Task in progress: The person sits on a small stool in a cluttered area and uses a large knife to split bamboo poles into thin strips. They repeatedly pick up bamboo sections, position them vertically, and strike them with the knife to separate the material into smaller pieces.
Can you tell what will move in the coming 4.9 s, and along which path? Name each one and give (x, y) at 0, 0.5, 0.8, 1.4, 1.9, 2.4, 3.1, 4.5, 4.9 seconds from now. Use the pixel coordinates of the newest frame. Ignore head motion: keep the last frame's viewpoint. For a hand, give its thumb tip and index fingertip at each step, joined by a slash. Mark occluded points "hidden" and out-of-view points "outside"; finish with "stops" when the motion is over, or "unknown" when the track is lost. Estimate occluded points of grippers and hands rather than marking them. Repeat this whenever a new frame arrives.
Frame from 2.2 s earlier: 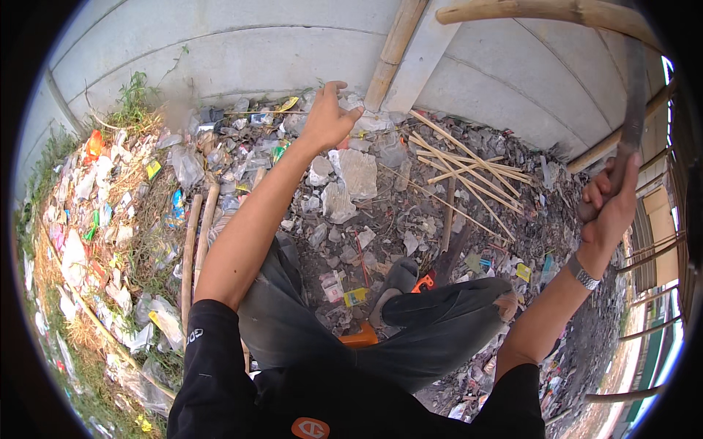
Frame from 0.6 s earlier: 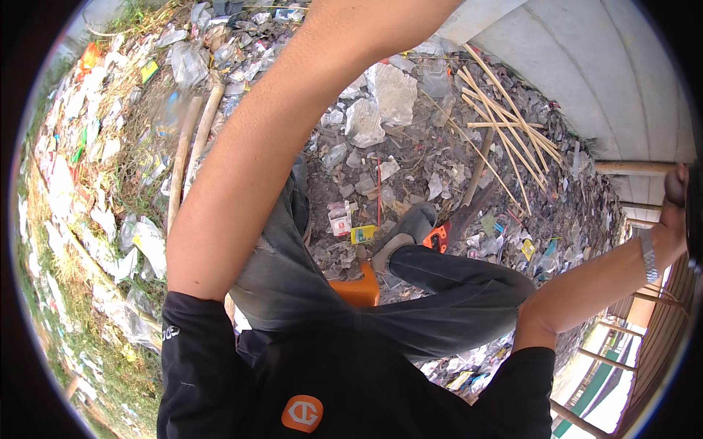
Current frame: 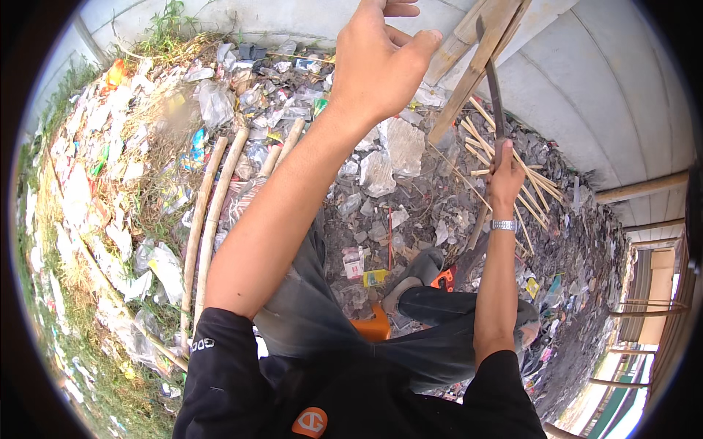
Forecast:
machete with wooden handle: (495, 104) (631, 137) (449, 140) (441, 187) (461, 204) (441, 168) (393, 187) (398, 181) (403, 165)
long bamboo piece: (481, 60) (464, 83) (456, 94) (522, 114) (525, 158) (485, 69) (431, 74) (424, 87) (401, 70)
split bamboo half: hidden hidden hidden hidden hidden hidden hidden (458, 85) (548, 134)
left hand: (437, 32)/outside (475, 37)/outside (454, 23)/outside (451, 67)/(432, 28) (484, 86)/(474, 44) (502, 57)/outside outside/(449, 5) outside outside
right hand: (508, 141)/(491, 163) (662, 144)/(622, 126) (442, 167)/(429, 187) (430, 209)/(415, 219) (428, 225)/(426, 231) (423, 188)/(423, 199) (381, 205)/(386, 215) (395, 203)/(387, 220) (398, 193)/(389, 212)

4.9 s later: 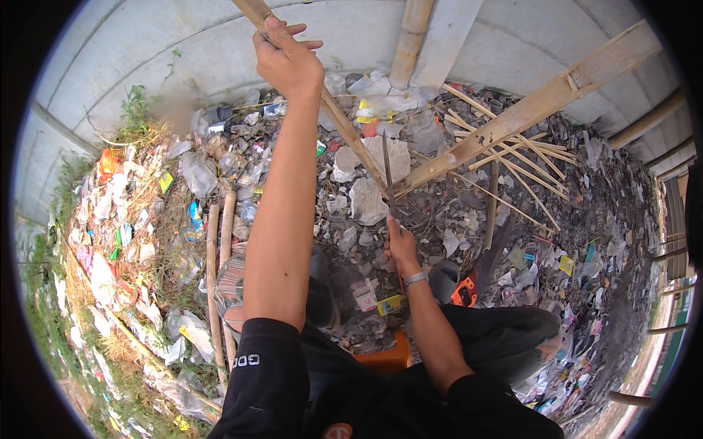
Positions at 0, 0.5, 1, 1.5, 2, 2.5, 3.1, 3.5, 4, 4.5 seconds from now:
machete with wooden handle: (389, 187) (452, 208) (449, 206) (384, 209) (457, 156) (650, 170) hidden hidden hidden hidden
long bamboo piece: (327, 104) (294, 108) (283, 109) (256, 47) (182, 41) (416, 5) (423, 26) (438, 28) (434, 27) (408, 45)
split bamboo half: (516, 117) (500, 254) stops
left hand: (270, 15)/(287, 27) (230, 41)/(243, 57) (213, 53)/(234, 63) unknown
right hand: (390, 217)/(387, 238) (420, 240)/(413, 248) (424, 234)/(416, 246) (380, 241)/(376, 260) (433, 192)/(424, 211) (594, 238)/(582, 232) unknown

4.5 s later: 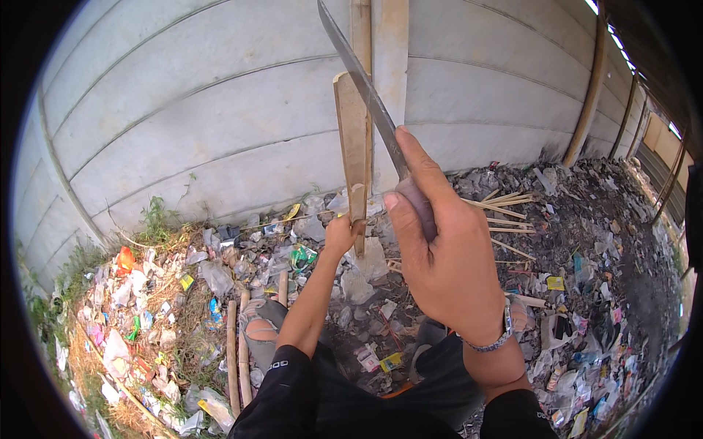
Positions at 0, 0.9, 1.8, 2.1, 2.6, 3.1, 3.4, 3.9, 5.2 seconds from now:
machete with wooden handle: (381, 117) (480, 66) (413, 133) (414, 137) (441, 140) (545, 87) (450, 160) (582, 72) (436, 180)
long bamboo piece: (355, 165) (389, 129) (390, 146) (396, 151) (423, 151) (458, 167) (422, 179) (424, 115) (417, 161)
left hand: (366, 224)/(356, 219) (375, 189)/(368, 188) (382, 212)/(376, 205) (385, 214)/(380, 213) (394, 225)/(388, 221) (257, 135)/(258, 120) (129, 312)/(126, 244) outside/(99, 353) (99, 355)/(91, 312)
right hand: (400, 197)/(407, 134) (503, 94)/(496, 56) (422, 166)/(424, 183) (427, 176)/(417, 189) (451, 200)/(452, 213) (516, 148)/(517, 144) (462, 206)/(467, 218) (582, 86)/(565, 113) (435, 219)/(440, 235)

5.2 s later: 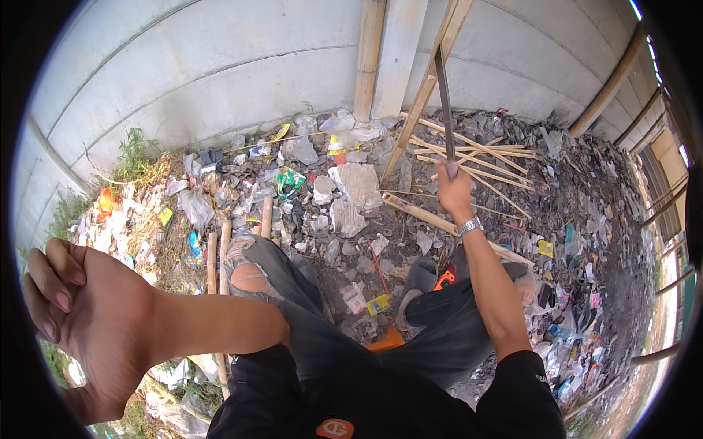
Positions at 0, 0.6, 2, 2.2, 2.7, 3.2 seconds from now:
machete with wooden handle: (446, 113) (445, 90) (458, 79) (429, 88) (435, 75) (433, 98)
long bamboo piece: (426, 88) (415, 54) (344, 72) (336, 62) (329, 65) (363, 61)
right hand: (439, 156)/(442, 174) (462, 153)/(458, 181) (491, 130)/(496, 99) (464, 136)/(467, 114) (476, 120)/(474, 98) (468, 165)/(473, 147)

